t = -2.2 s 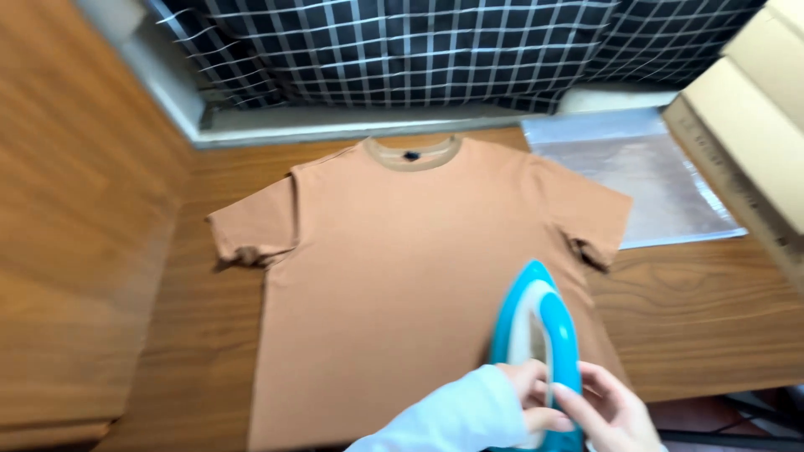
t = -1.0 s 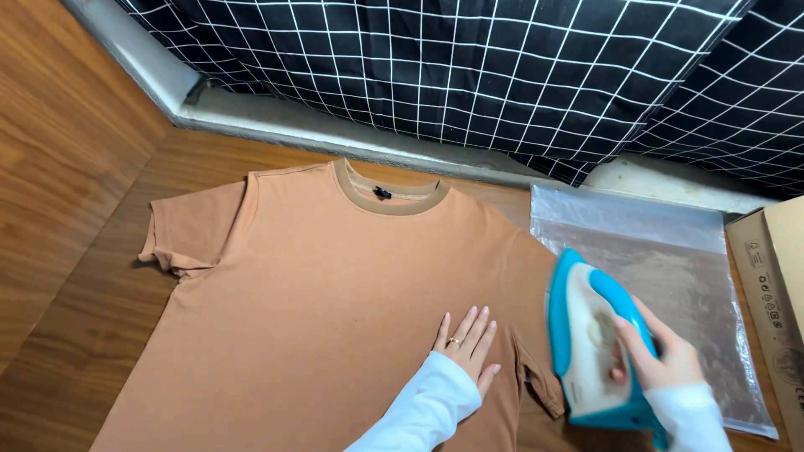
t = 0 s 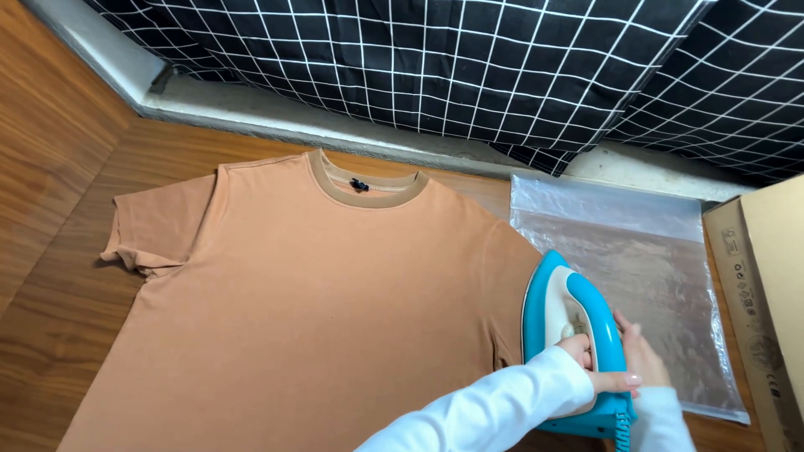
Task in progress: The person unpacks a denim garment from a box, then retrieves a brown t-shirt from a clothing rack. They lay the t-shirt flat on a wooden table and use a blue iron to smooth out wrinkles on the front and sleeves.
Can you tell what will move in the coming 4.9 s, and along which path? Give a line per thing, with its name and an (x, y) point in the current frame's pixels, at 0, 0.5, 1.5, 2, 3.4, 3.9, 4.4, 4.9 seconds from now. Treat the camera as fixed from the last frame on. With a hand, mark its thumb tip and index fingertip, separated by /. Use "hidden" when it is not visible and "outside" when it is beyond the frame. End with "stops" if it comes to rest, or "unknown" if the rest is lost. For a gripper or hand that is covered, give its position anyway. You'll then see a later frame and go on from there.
blue and white iron: (575, 345) (536, 303) outside outside stops
brown t-shirt: (320, 314) (320, 314) (320, 314) (320, 314) (327, 338) (343, 329) (354, 305) (340, 310)
left hand: (636, 378)/(617, 358) (586, 317)/(569, 301) outside (127, 375)/(114, 353) (172, 304)/(163, 301) (165, 236)/(166, 236) (194, 156)/(196, 146) (125, 354)/(119, 346)
right hand: (640, 317)/(616, 314) (624, 327)/(608, 318) outside (490, 440)/(505, 444) (496, 391)/(506, 396) (519, 307)/(530, 314) (526, 213)/(540, 209) outside

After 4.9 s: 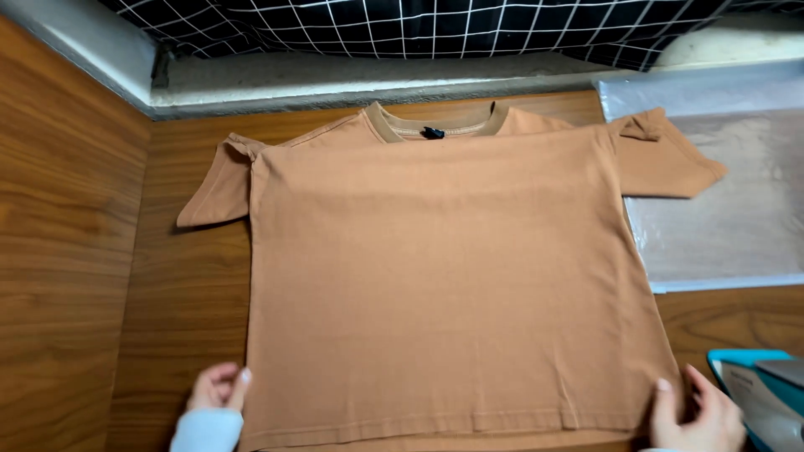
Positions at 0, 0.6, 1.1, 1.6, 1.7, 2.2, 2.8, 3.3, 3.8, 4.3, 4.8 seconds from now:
blue and white iron: (766, 399) (766, 399) (512, 374) (270, 350) (283, 344) (520, 321) (636, 327) (622, 328) (395, 330) (286, 346) (262, 396)
brown t-shirt: (446, 276) (444, 283) (445, 292) stops
left hand: (245, 374)/(232, 368) (264, 407)/(246, 414) (265, 371)/(260, 346) (276, 335)/(264, 300) (275, 344)/(271, 310) (263, 347)/(272, 318) (430, 298)/(435, 274) (655, 330)/(648, 330) (403, 330)/(412, 327) (271, 359)/(270, 329) (244, 428)/(245, 406)
right hand: (664, 384)/(692, 367) (789, 435)/outside unknown

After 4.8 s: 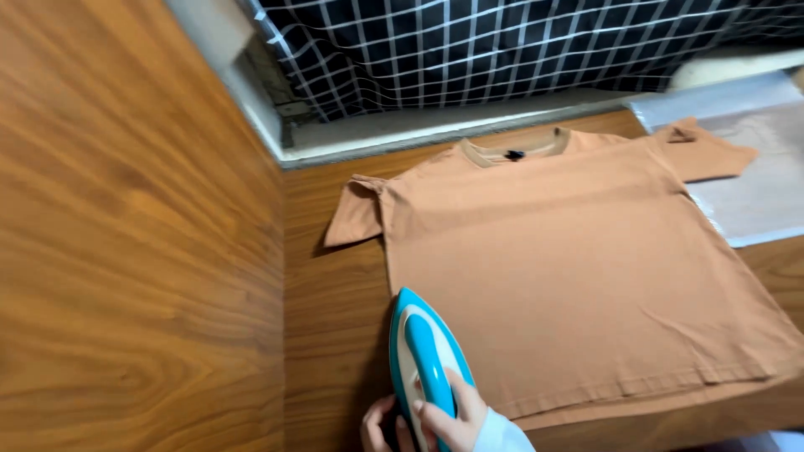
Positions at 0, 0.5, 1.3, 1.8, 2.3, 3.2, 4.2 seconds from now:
blue and white iron: (427, 374) (633, 366) (790, 357) (726, 369) (444, 429) (755, 359) outside
left hand: (402, 419)/(397, 401) (424, 397)/(412, 362) (790, 374)/(760, 339) (788, 390)/(763, 375) outside/(438, 431) outside (711, 294)/(694, 261)
right hand: (418, 399)/(420, 385) (636, 356)/(643, 370) outside outside/(792, 350) outside/(801, 347) (771, 383)/(739, 351) outside

